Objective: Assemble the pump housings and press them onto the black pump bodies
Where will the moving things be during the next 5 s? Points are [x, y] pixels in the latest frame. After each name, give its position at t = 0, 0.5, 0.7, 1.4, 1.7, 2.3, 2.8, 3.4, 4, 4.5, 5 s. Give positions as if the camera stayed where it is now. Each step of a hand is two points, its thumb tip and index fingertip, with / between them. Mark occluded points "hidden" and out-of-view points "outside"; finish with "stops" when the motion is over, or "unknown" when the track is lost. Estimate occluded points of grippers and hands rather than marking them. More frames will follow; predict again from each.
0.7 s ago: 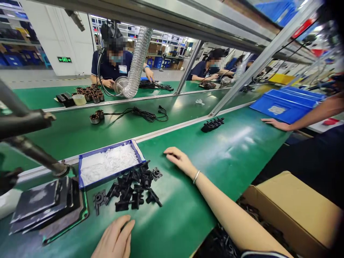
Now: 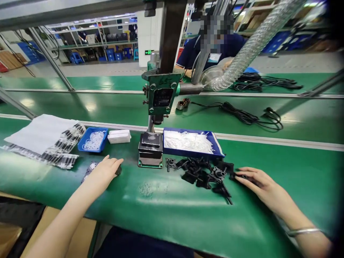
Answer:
press lever with red knob: [207, 47] [207, 47] [207, 47] [207, 47] [207, 47] [207, 47] outside outside [212, 22] stops
black pump body with white centre: [117, 170] [152, 193] [153, 193] [149, 193] [149, 193] [143, 162] [149, 134] [148, 134] [188, 164] [328, 183] outside
black pump body with white centre: hidden [100, 179] [100, 179] [100, 179] [100, 179] [100, 179] [100, 179] [100, 179] [100, 179] [101, 179] [126, 192]
black pump housing with nozzle: [232, 173] [172, 196] [171, 196] [154, 193] [155, 193] [150, 160] [154, 130] [154, 130] [197, 161] [339, 179] outside
left hand: [115, 171]/[124, 162] [157, 202]/[156, 180] [156, 202]/[155, 179] [155, 200]/[155, 179] [155, 201]/[154, 180] [150, 170]/[148, 155] [157, 137]/[152, 127] [156, 136]/[151, 126] [159, 184]/[157, 163] [96, 179]/[107, 166] [128, 197]/[132, 178]
right hand: [240, 177]/[237, 175] [166, 197]/[170, 195] [168, 197]/[171, 195] [150, 196]/[154, 190] [150, 196]/[153, 190] [178, 133]/[186, 116] [218, 53]/outside unknown

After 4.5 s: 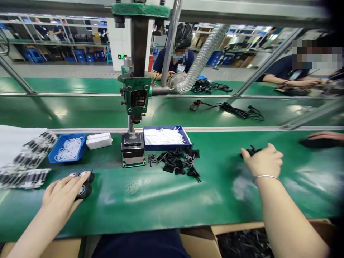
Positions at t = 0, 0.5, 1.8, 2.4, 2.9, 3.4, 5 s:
press lever with red knob: [171, 39] [171, 39] [171, 39] [171, 39] [191, 13] [245, 74] [170, 51]
black pump body with white centre: [250, 153] [260, 156] stops
black pump body with white centre: [83, 190] [113, 196] [133, 197] [133, 189] [129, 133] [130, 134] [279, 146]
black pump housing with nozzle: [255, 150] [267, 153] stops
black pump housing with nozzle: [152, 159] [153, 160] [137, 191] [136, 186] [134, 129] [134, 130] [284, 142]
left hand: [77, 191]/[89, 173] [115, 200]/[117, 180] [139, 201]/[136, 178] [136, 194]/[135, 175] [137, 135]/[133, 126] [137, 136]/[132, 127] unknown
right hand: [235, 142]/[248, 142] [154, 162]/[152, 163] [133, 197]/[137, 192] [138, 189]/[139, 176] unknown

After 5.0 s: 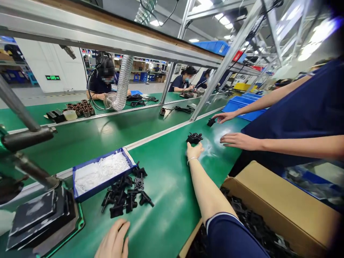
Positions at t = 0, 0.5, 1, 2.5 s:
black pump housing with nozzle: hidden hidden [117, 210] outside
right hand: [187, 139]/[192, 138] [141, 178]/[141, 175] [112, 225]/[103, 217] outside

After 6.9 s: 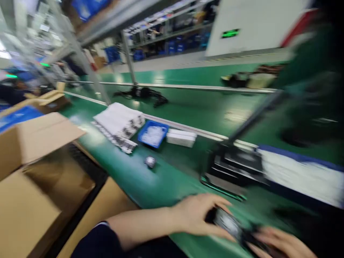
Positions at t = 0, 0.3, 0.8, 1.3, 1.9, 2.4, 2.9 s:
black pump body with white centre: [225, 222] [208, 218] [198, 215] [199, 212] [219, 142] [221, 141] [219, 139]
black pump housing with nozzle: [253, 240] [252, 237] [211, 222] [213, 217] [231, 139] [233, 138] [229, 137]
left hand: [244, 255]/[234, 209] [231, 233]/[229, 203] [228, 233]/[229, 204] [229, 235]/[232, 208] [270, 159]/[265, 140] [273, 158]/[264, 140] [285, 164]/[269, 144]
right hand: [209, 210]/[206, 199] [273, 241]/[278, 242] [235, 228]/[241, 223] [231, 228]/[237, 223] unknown

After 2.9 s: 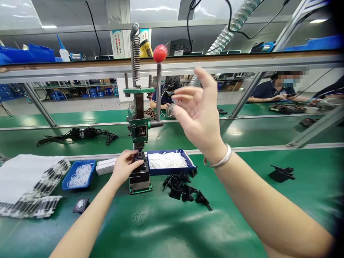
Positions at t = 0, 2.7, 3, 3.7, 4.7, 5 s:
black pump body with white centre: [135, 158] [289, 172] stops
black pump body with white centre: [81, 205] hidden [116, 210] [147, 216] [142, 217] [134, 171]
black pump housing with nozzle: [139, 155] [292, 167] stops
black pump housing with nozzle: hidden [196, 188] [169, 210] [160, 205] [144, 209] [137, 167]
right hand: [172, 113]/[189, 79] [197, 182]/[195, 179] [171, 215]/[166, 210] [159, 211]/[162, 208] [145, 219]/[146, 213] [162, 140]/[164, 129]

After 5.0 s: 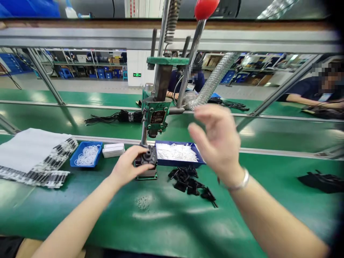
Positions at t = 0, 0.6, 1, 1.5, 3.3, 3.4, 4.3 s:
press lever with red knob: [193, 50] [262, 100] [219, 71] [190, 52] [190, 52] [190, 52] hidden
black pump body with white centre: [143, 159] [145, 145] [146, 144] [179, 167] [331, 171] [331, 171] hidden
black pump housing with nozzle: [147, 156] [150, 142] [150, 141] [184, 164] [335, 167] [335, 167] hidden
left hand: [152, 168]/[149, 155] [153, 149]/[149, 140] [152, 148]/[148, 140] [182, 168]/[174, 152] unknown
right hand: [186, 129]/[191, 116] [203, 107]/[238, 77] unknown

